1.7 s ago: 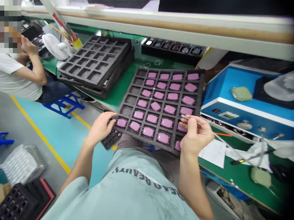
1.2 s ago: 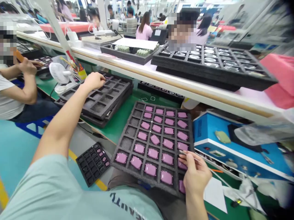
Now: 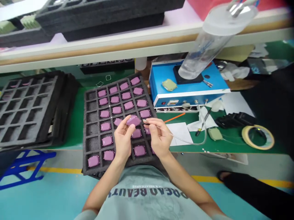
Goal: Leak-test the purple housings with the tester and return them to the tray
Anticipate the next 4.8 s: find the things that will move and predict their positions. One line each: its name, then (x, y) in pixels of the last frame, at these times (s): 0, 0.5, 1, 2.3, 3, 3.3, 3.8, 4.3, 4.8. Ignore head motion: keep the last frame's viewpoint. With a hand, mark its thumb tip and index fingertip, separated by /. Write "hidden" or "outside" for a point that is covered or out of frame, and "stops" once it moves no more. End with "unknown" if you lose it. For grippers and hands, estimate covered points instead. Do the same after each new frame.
left hand: (135, 124)/(130, 116) (140, 127)/(135, 122) (141, 127)/(136, 122) (141, 127)/(136, 122) (140, 126)/(135, 120) stops
right hand: (151, 126)/(147, 123) (150, 124)/(147, 122) (149, 124)/(146, 122) (150, 124)/(146, 122) (148, 122)/(144, 120) stops

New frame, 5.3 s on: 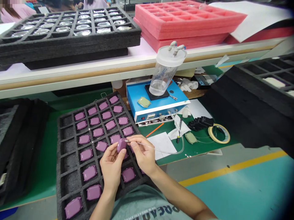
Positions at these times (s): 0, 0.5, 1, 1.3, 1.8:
metal test nozzle with clear tube: (130, 142) (129, 142) (134, 145) (138, 150) (136, 154)
purple housing: (122, 145) (121, 145) (124, 146) (118, 154) (74, 194)
left hand: (126, 149)/(119, 143) (125, 149)/(118, 143) (128, 152)/(120, 145) (116, 162)/(111, 151) (68, 198)/(77, 184)
right hand: (133, 143)/(128, 142) (132, 143)/(128, 142) (136, 147)/(131, 146) (142, 151)/(138, 149) (137, 155)/(135, 150)

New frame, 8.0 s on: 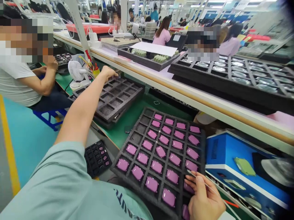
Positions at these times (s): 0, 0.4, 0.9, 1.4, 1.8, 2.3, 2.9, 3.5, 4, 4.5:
metal test nozzle with clear tube: (192, 174) (196, 179) (199, 182) (198, 177) (205, 177) (207, 176) (200, 172) stops
purple housing: (117, 75) (122, 137) (120, 137) (163, 155) (173, 165) (184, 163) (191, 166) (190, 166) (190, 166) (188, 166)
left hand: (120, 73)/(115, 72) (124, 139)/(121, 135) (123, 138)/(120, 133) (168, 153)/(170, 145) (179, 163)/(178, 155) (195, 172)/(186, 160) (196, 173)/(194, 163) (195, 174)/(194, 162) (194, 173)/(193, 162) (190, 171)/(190, 161)
right hand: (198, 176)/(196, 175) (202, 183)/(201, 181) (207, 185)/(202, 182) (205, 179)/(200, 176) (214, 182)/(207, 178) (212, 183)/(209, 178) (203, 178)/(202, 174) (203, 177)/(202, 173) stops

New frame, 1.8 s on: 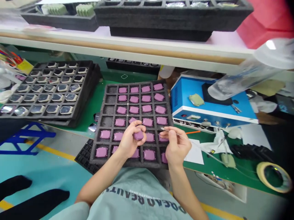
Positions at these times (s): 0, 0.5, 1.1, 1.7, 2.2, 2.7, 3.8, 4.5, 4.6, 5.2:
metal test nozzle with clear tube: (166, 130) (167, 128) (161, 127) (160, 127) (160, 127) (160, 127) (162, 124) stops
purple housing: (138, 134) (148, 128) (153, 128) (154, 128) (154, 129) (153, 129) (149, 125) stops
left hand: (141, 130)/(141, 123) (157, 130)/(150, 123) (158, 130)/(157, 122) (158, 131)/(157, 121) (157, 131)/(157, 122) (155, 131)/(155, 122) (155, 127)/(152, 119) stops
right hand: (171, 130)/(168, 129) (171, 132)/(167, 129) (164, 131)/(162, 129) (164, 130)/(162, 128) (164, 131)/(162, 128) (163, 131)/(160, 128) (163, 126)/(159, 124) stops

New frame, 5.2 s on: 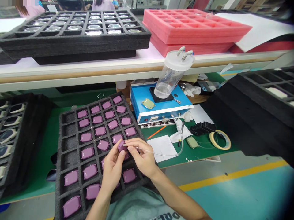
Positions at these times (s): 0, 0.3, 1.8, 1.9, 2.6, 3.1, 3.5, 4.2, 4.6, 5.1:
metal test nozzle with clear tube: (128, 145) (128, 145) (132, 153) (131, 153) (133, 146) (131, 146) stops
purple housing: (122, 146) (123, 146) (73, 161) stops
purple housing: (52, 175) (52, 175) (48, 194) (44, 195) (118, 150) (120, 149) (121, 147) stops
left hand: (125, 149)/(122, 139) (125, 148)/(122, 138) (57, 191)/(60, 177) (53, 194)/(53, 183) (118, 149)/(117, 140) (124, 150)/(120, 142) stops
right hand: (130, 147)/(125, 147) (129, 146)/(125, 146) (133, 154)/(133, 152) (133, 153)/(134, 151) (140, 147)/(135, 145) (138, 149)/(133, 147) stops

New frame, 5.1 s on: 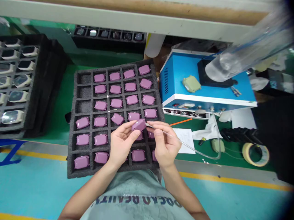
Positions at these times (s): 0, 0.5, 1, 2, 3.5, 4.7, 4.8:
metal test nozzle with clear tube: (150, 126) (150, 125) (152, 123) (152, 123) (147, 133) (154, 127) (153, 127)
purple housing: (139, 126) (137, 124) (137, 122) hidden (82, 108) stops
purple housing: (68, 117) (68, 117) (68, 117) (68, 117) (66, 127) (140, 124) (141, 125)
left hand: (140, 131)/(137, 121) (139, 129)/(134, 119) (139, 126)/(132, 117) unknown
right hand: (157, 131)/(152, 128) (155, 128)/(149, 125) (155, 126)/(150, 123) (155, 126)/(149, 122) (151, 135)/(148, 132) (161, 134)/(156, 129) (159, 133)/(153, 129)

